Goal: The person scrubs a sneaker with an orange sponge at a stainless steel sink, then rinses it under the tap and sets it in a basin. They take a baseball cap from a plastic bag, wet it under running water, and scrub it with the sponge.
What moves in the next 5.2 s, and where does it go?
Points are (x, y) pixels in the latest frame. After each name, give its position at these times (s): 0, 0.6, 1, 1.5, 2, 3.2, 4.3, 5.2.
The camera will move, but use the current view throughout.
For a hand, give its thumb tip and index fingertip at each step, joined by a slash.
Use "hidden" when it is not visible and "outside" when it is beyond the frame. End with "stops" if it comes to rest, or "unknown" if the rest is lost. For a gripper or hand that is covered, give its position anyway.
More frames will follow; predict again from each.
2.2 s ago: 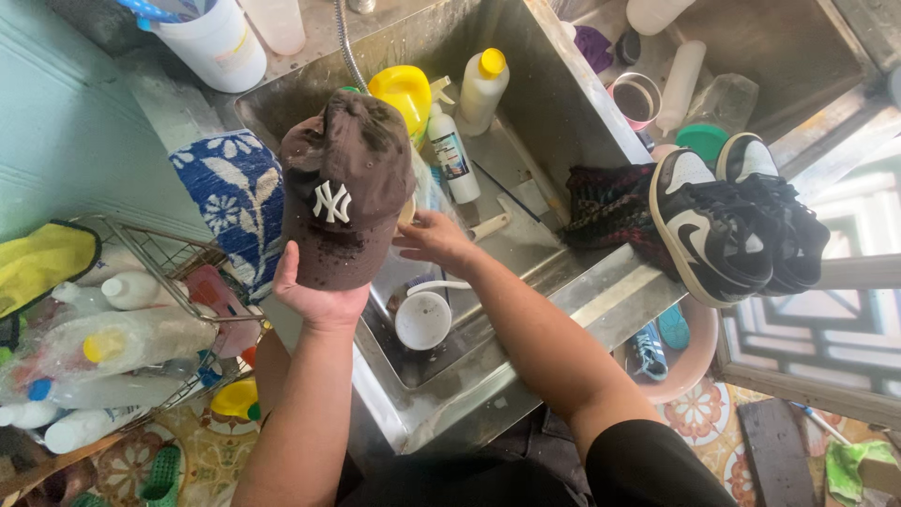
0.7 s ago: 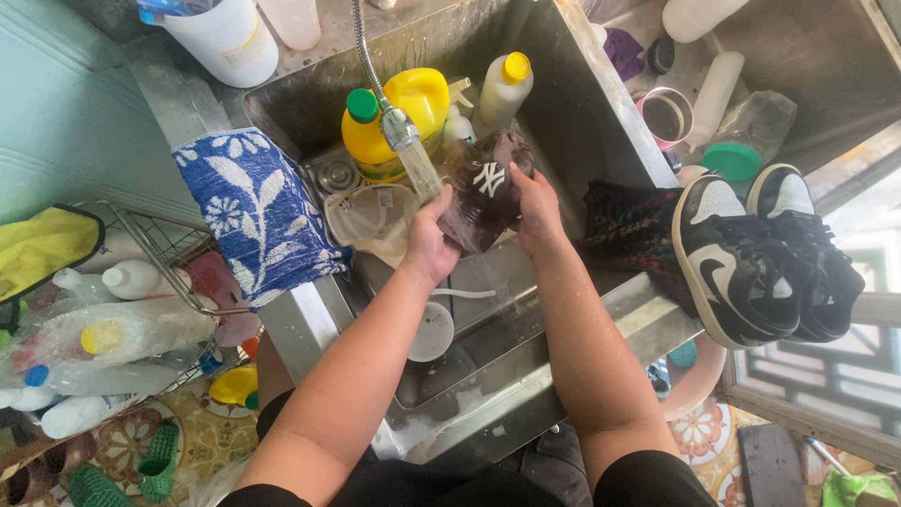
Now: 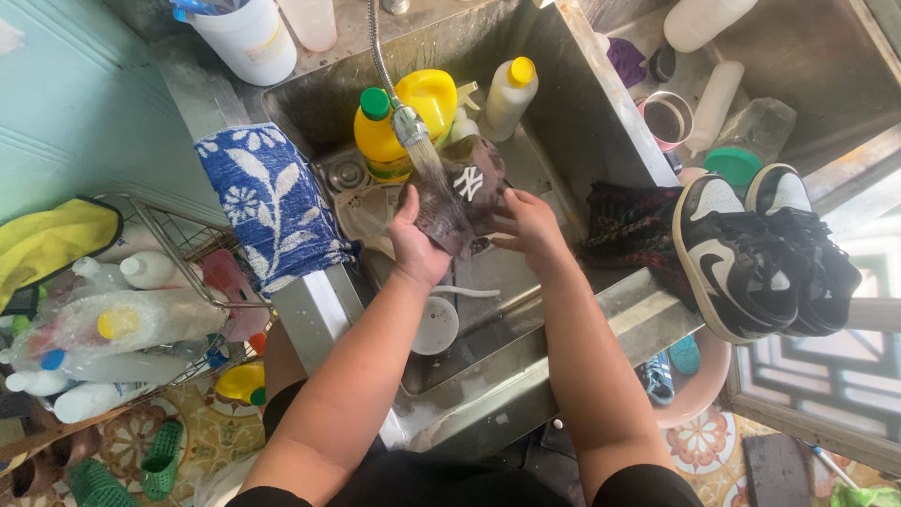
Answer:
brown baseball cap with white NY logo: (458, 194) (469, 204) (465, 229) (469, 252) (500, 243) (487, 220) (470, 243) (448, 240)
left hand: (413, 185)/(446, 171) (409, 178)/(440, 164) (390, 199)/(428, 211) (432, 210)/(414, 211) (446, 228)/(451, 208) (470, 261)/(455, 232) (462, 223)/(484, 227) (439, 228)/(444, 225)
right hand: (505, 186)/(494, 187) (490, 232)/(524, 161) (507, 222)/(496, 201) (490, 207)/(481, 217) (517, 186)/(516, 196) (499, 244)/(492, 247) (483, 286)/(474, 251) outside

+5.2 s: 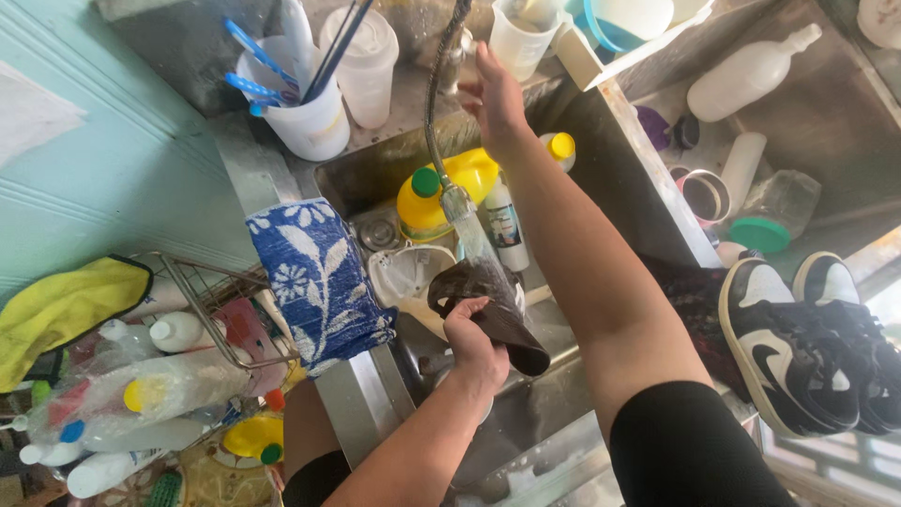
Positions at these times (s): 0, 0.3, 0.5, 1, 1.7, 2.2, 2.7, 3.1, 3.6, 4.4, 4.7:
brown baseball cap with white NY logo: (486, 310) (483, 304) (474, 294) (473, 292) (479, 283) (461, 319) (470, 371) (471, 379) (486, 386) (497, 387) (476, 344)
orange and white scrubbing brush: (537, 297) (537, 297) (537, 297) (504, 312) (453, 384) (549, 379) (602, 385) (550, 411) (535, 394) (619, 329) (519, 191)
metal tap handle: (463, 45) (468, 67) hidden hidden hidden (467, 48) stops
left hand: (478, 298)/(482, 294) (473, 292)/(485, 284) (458, 284)/(467, 272) (448, 264)/(459, 250) (459, 290)/(473, 265) (399, 308)/(438, 280) (398, 359)/(455, 329) (438, 404)/(478, 373) (455, 437)/(490, 395) (431, 390)/(476, 357) (460, 376)/(477, 337)
right hand: (479, 40)/(474, 42) (469, 58)/(453, 60) (530, 173)/(527, 191) (516, 304)/(517, 293) (464, 396)/(448, 380) (564, 398)/(527, 364) (603, 399)/(613, 374) (547, 423)/(556, 394) (535, 415)/(551, 374) (596, 331)/(617, 310) (518, 204)/(532, 187)

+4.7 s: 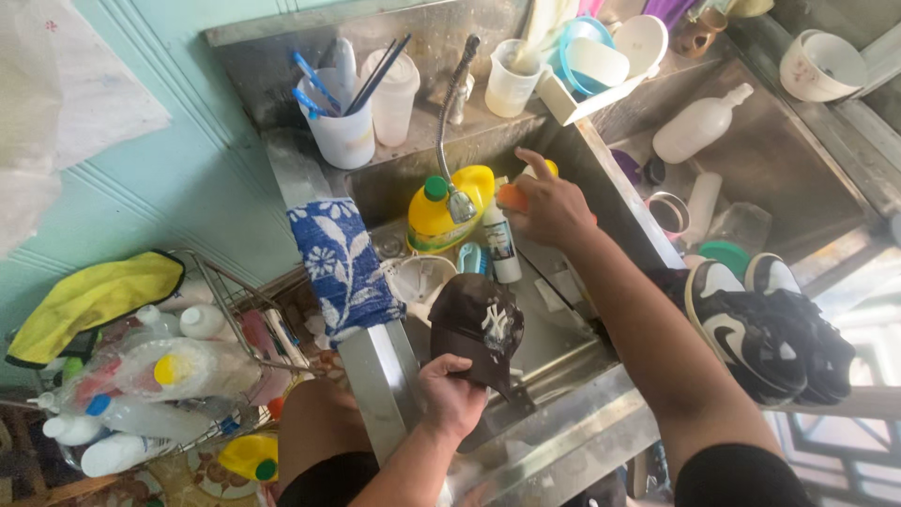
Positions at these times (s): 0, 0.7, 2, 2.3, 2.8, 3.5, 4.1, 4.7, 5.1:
brown baseball cap with white NY logo: (476, 328) (473, 321) (439, 294) (440, 291) (443, 291) (465, 287) (476, 284) (448, 303) (491, 330)
orange and white scrubbing brush: (512, 199) (513, 160) (485, 282) (482, 267) (505, 185) (473, 118) hidden hidden (583, 322)
metal tap handle: (467, 86) (467, 86) (467, 86) (467, 86) (467, 86) (467, 85) hidden hidden (465, 113)
left hand: (461, 354)/(476, 324) (456, 345)/(471, 320) (437, 300)/(443, 282) (435, 290)/(445, 277) (437, 288)/(443, 278) (435, 279)/(450, 267) (459, 290)/(467, 279) (433, 338)/(445, 310) (473, 374)/(486, 323)
right hand: (511, 211)/(523, 198) (504, 173)/(514, 158) (490, 230)/(461, 247) (484, 235)/(463, 242) (485, 171)/(490, 171) (463, 133)/(466, 86) (465, 416)/(464, 407) (472, 404)/(458, 395) (578, 343)/(586, 318)

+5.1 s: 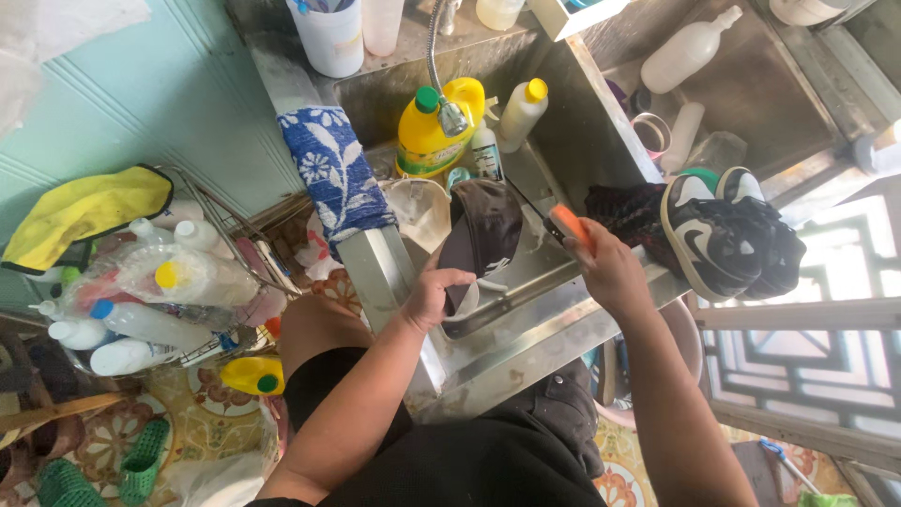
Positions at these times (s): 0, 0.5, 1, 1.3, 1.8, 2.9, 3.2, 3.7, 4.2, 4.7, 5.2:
brown baseball cap with white NY logo: (480, 237) (491, 259) (497, 270) (499, 265) (492, 269) (495, 258) (482, 259) (478, 254) (486, 254) (471, 252) (463, 249)
orange and white scrubbing brush: (567, 228) (484, 271) (515, 265) (484, 292) (515, 255) (502, 278) (469, 302) (487, 272) (473, 266) (449, 311) (483, 288)
left hand: (464, 276)/(475, 231) (482, 312)/(499, 264) (475, 325)/(497, 284) (472, 319)/(495, 279) (464, 322)/(490, 280) (462, 312)/(484, 269) (445, 304)/(472, 268) (424, 252)/(469, 249) (429, 249)/(481, 252) (409, 248)/(466, 247) (391, 246)/(452, 233)
right hand: (562, 247)/(570, 226) (499, 285)/(505, 245) (509, 287)/(513, 248) (498, 300)/(503, 258) (501, 283)/(509, 246) (499, 290)/(505, 255) (484, 305)/(488, 269) (476, 300)/(481, 260) (472, 297)/(477, 257) (466, 322)/(467, 284) (476, 304)/(479, 269)

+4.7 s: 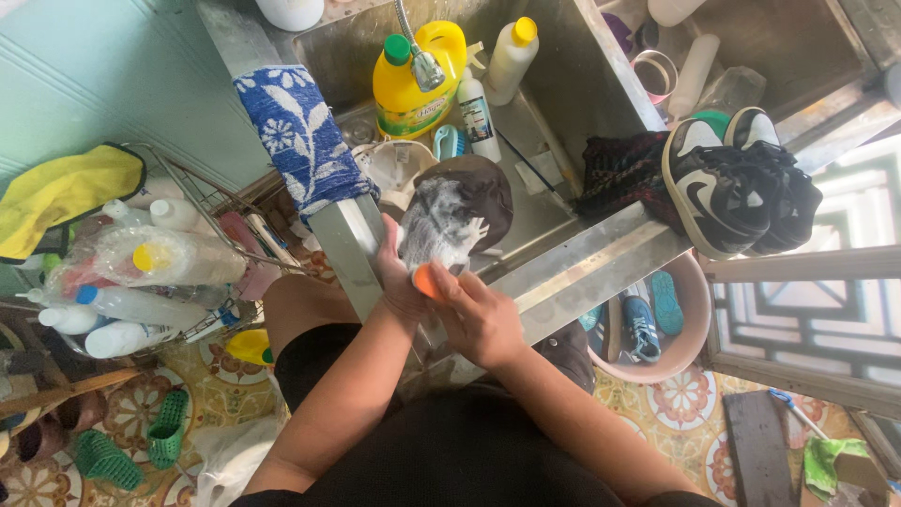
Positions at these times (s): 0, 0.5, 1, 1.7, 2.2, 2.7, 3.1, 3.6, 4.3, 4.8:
brown baseball cap with white NY logo: (455, 217) (446, 214) (460, 214) (462, 198) (470, 209) (478, 212) (479, 215) (471, 218) (475, 221) (479, 224)
orange and white scrubbing brush: (428, 282) (463, 255) (478, 239) (479, 255) (503, 233) (465, 258) (465, 257) (468, 281) (490, 254) (462, 291)
left hand: (388, 215)/(449, 211) (368, 214)/(434, 197) (413, 230)/(445, 211) (412, 221)/(459, 208) (419, 221)/(466, 212) (421, 219)/(458, 211) (424, 218)/(467, 212) (429, 233)/(460, 221) stops
right hand: (448, 292)/(444, 252) (457, 273)/(457, 236) (469, 269)/(472, 230) (484, 267)/(485, 228) (494, 259)/(497, 221) (480, 278)/(475, 243) (480, 278)/(476, 239) (484, 288)/(478, 252) (497, 279)/(494, 245) (484, 297)/(473, 263)

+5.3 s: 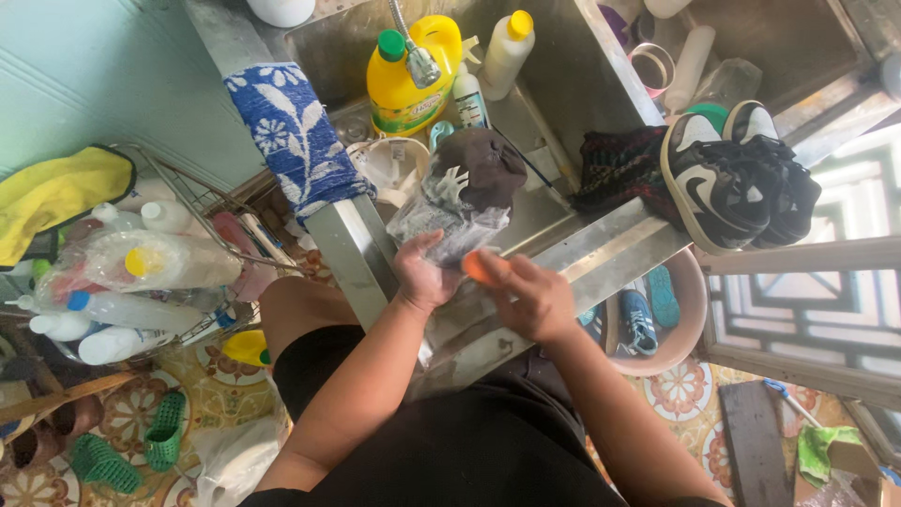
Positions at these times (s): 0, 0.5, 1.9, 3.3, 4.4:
brown baseball cap with white NY logo: (459, 194) (445, 157) (443, 225) (451, 219) (453, 215)
orange and white scrubbing brush: (483, 266) hidden (488, 237) (484, 233) (499, 242)
left hand: (432, 229)/(457, 211) (474, 240)/(478, 242) (480, 253)/(485, 239) (479, 260)/(488, 253) (440, 219)/(493, 224)
right hand: (491, 285)/(483, 245) (437, 269)/(436, 265) (506, 252)/(508, 213) (501, 250)/(504, 212) (502, 256)/(508, 220)

